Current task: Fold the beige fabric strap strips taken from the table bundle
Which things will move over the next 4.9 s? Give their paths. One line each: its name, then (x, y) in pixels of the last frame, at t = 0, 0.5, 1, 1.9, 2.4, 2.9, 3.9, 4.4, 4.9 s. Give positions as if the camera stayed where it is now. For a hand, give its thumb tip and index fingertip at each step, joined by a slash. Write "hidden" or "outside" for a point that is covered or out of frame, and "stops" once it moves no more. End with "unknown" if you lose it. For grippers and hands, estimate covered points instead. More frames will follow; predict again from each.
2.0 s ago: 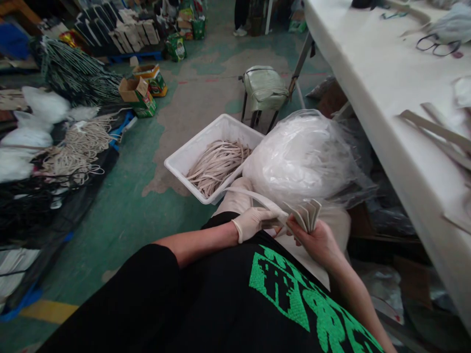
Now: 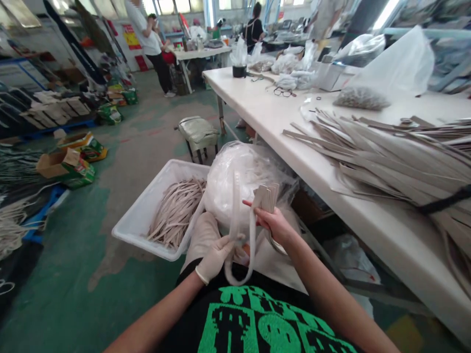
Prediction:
bunch of beige fabric straps: (265, 201) (272, 199) (282, 219) (261, 232) (267, 227) (267, 219) (256, 216) (237, 235) (246, 212)
beige fabric strap: (247, 263) (259, 257) (240, 236) (248, 222) (251, 224) (258, 235) (247, 229) (225, 216) (236, 232)
clear plastic sleeve: (235, 211) (257, 246) (239, 247) (255, 242) (257, 246) (263, 249) (251, 240) (229, 222) (241, 240)
left hand: (239, 241)/(244, 238) (248, 250)/(250, 257) unknown
right hand: (253, 208)/(245, 205) (256, 208)/(251, 211) (260, 230)/(259, 231) (249, 240)/(258, 246) (252, 238)/(257, 242) (254, 230)/(264, 238) (243, 229)/(243, 222) (231, 243)/(232, 251) (235, 224)/(240, 232)

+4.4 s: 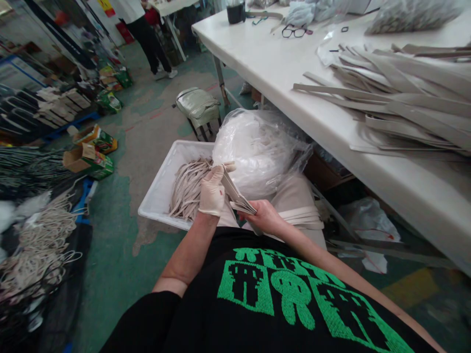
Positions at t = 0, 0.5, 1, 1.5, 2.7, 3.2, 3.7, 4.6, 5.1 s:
bunch of beige fabric straps: (245, 206) (251, 184) (251, 200) (256, 186) (260, 186) (282, 193) (300, 199) (292, 207) (292, 206)
beige fabric strap: (230, 189) (242, 204) (240, 205) (247, 209) (247, 199) (220, 195) (161, 172) (183, 176) hidden
clear plastic sleeve: (233, 194) (246, 210) (244, 212) (251, 215) (248, 205) (221, 199) (165, 179) (183, 176) hidden
left hand: (222, 164)/(232, 168) (237, 173)/(244, 174) (222, 165)/(233, 171) (239, 179)/(243, 179) (242, 175)/(248, 178) (209, 167)/(224, 169) (137, 130)/(146, 134) (188, 177)/(187, 177) (175, 170)/(175, 169)
right hand: (239, 214)/(241, 221) (241, 196)/(246, 203) (243, 209)/(251, 216) (249, 201)/(250, 205) (244, 195)/(243, 198) unknown

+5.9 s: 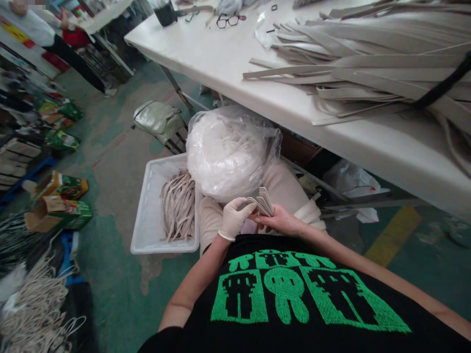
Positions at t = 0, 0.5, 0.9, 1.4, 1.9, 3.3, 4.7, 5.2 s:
bunch of beige fabric straps: (264, 204) (268, 200) (291, 182) (288, 182) (271, 183) (259, 183) (234, 180) (242, 153)
clear plastic sleeve: hidden hidden hidden hidden (225, 190) (247, 209) (237, 203) (235, 192)
left hand: (255, 203)/(254, 203) (251, 199)/(252, 205) (237, 165)/(232, 160) (216, 165)/(217, 165) (227, 203)/(229, 200) (245, 211)/(243, 207) (248, 206)/(245, 202) (235, 208)/(240, 202)
right hand: (251, 221)/(253, 217) (260, 209)/(263, 220) (278, 185)/(275, 194) (276, 185)/(273, 195) (263, 191)/(259, 202) (252, 191)/(249, 195) (229, 192)/(229, 195) (235, 165)/(234, 166)

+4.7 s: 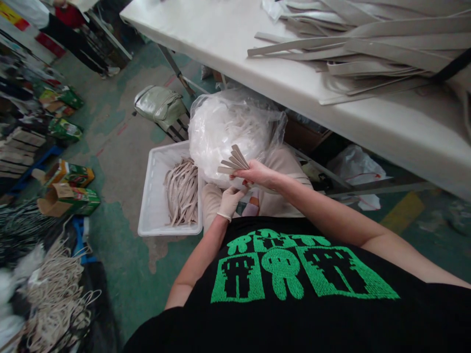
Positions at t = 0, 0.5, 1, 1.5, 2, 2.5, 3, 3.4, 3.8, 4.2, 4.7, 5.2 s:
bunch of beige fabric straps: (237, 163) (246, 136) (244, 136) (290, 168) (283, 192) (274, 188) (248, 187) (216, 213) (225, 204) (228, 203) (231, 199) (244, 198)
beige fabric strap: hidden hidden hidden (271, 172) (265, 190) (258, 188) (208, 189) (172, 233) (189, 218) (198, 215) (206, 210) (215, 209)
clear plastic sleeve: (239, 186) (238, 176) (247, 181) (245, 186) (248, 180) (244, 178) (194, 184) (151, 238) (176, 219) (186, 216) (194, 211) (200, 208)
left hand: (250, 189)/(247, 186) (237, 191)/(242, 186) (258, 202)/(257, 203) (249, 183)/(250, 188) (257, 181)/(258, 183) (255, 184)/(254, 183) (225, 194)/(226, 189) (188, 234)/(194, 232) (194, 216)/(196, 215) (201, 216)/(207, 212) (215, 213)/(222, 207) (211, 209)/(216, 201)
right hand: (232, 175)/(232, 178) (238, 149)/(237, 149) (237, 147)/(236, 148) (276, 178)/(278, 189) (272, 200)/(278, 213) (267, 201)/(270, 212) (235, 201)/(247, 212) (207, 232)/(223, 230) (215, 222)/(229, 223) (217, 217)/(233, 220) (224, 214)/(242, 218) (230, 212)/(247, 218)

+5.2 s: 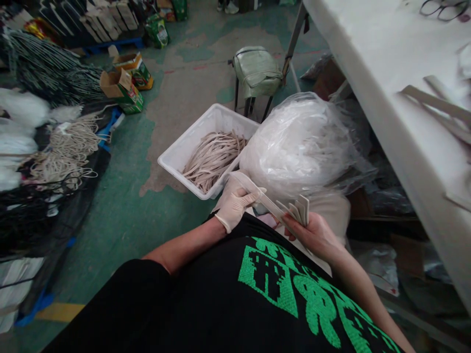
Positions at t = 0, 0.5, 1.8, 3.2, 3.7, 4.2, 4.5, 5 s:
bunch of beige fabric straps: (299, 212) (296, 208) (393, 266) (413, 191) (331, 190) (324, 208) (317, 205) (315, 209)
beige fabric strap: (261, 198) (265, 197) (271, 225) (316, 200) (239, 185) (219, 109) hidden hidden
clear plastic sleeve: (248, 186) (256, 190) (261, 216) (292, 207) (208, 182) (219, 109) hidden hidden
left hand: (263, 196)/(265, 193) (275, 204)/(275, 202) (222, 165)/(227, 161) (284, 217)/(276, 220) (190, 159)/(195, 149) (217, 119)/(213, 111) (284, 151)/(282, 150) (299, 155)/(297, 158)
right hand: (276, 213)/(283, 228) (278, 211)/(283, 225) (339, 258)/(329, 260) (361, 182)/(353, 191) (313, 187)/(303, 189) (307, 206)/(298, 206) (302, 205)/(294, 205) (301, 207)/(293, 207)

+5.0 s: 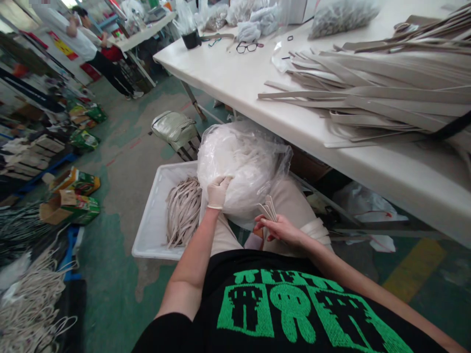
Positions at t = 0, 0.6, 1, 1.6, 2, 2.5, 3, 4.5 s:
bunch of beige fabric straps: (269, 211) (247, 208) (277, 169) (295, 157) (269, 165) (236, 231) stops
clear plastic sleeve: hidden (235, 214) (251, 202) (251, 200) (204, 228) (190, 243) (171, 284) (205, 233)
beige fabric strap: hidden hidden hidden hidden hidden hidden (227, 248) (222, 234)
left hand: (230, 177)/(232, 179) (244, 232)/(235, 211) (249, 237)/(252, 228) (222, 253)/(228, 250) (205, 260)/(208, 260) (192, 240)/(197, 241) (170, 269)/(174, 271) (214, 231)/(216, 229)
right hand: (257, 219)/(255, 220) (234, 224)/(247, 228) (251, 176)/(262, 182) (278, 151)/(282, 161) (253, 165)/(257, 170) (227, 227)/(227, 239) (229, 247)/(239, 256) (228, 238)/(237, 241)

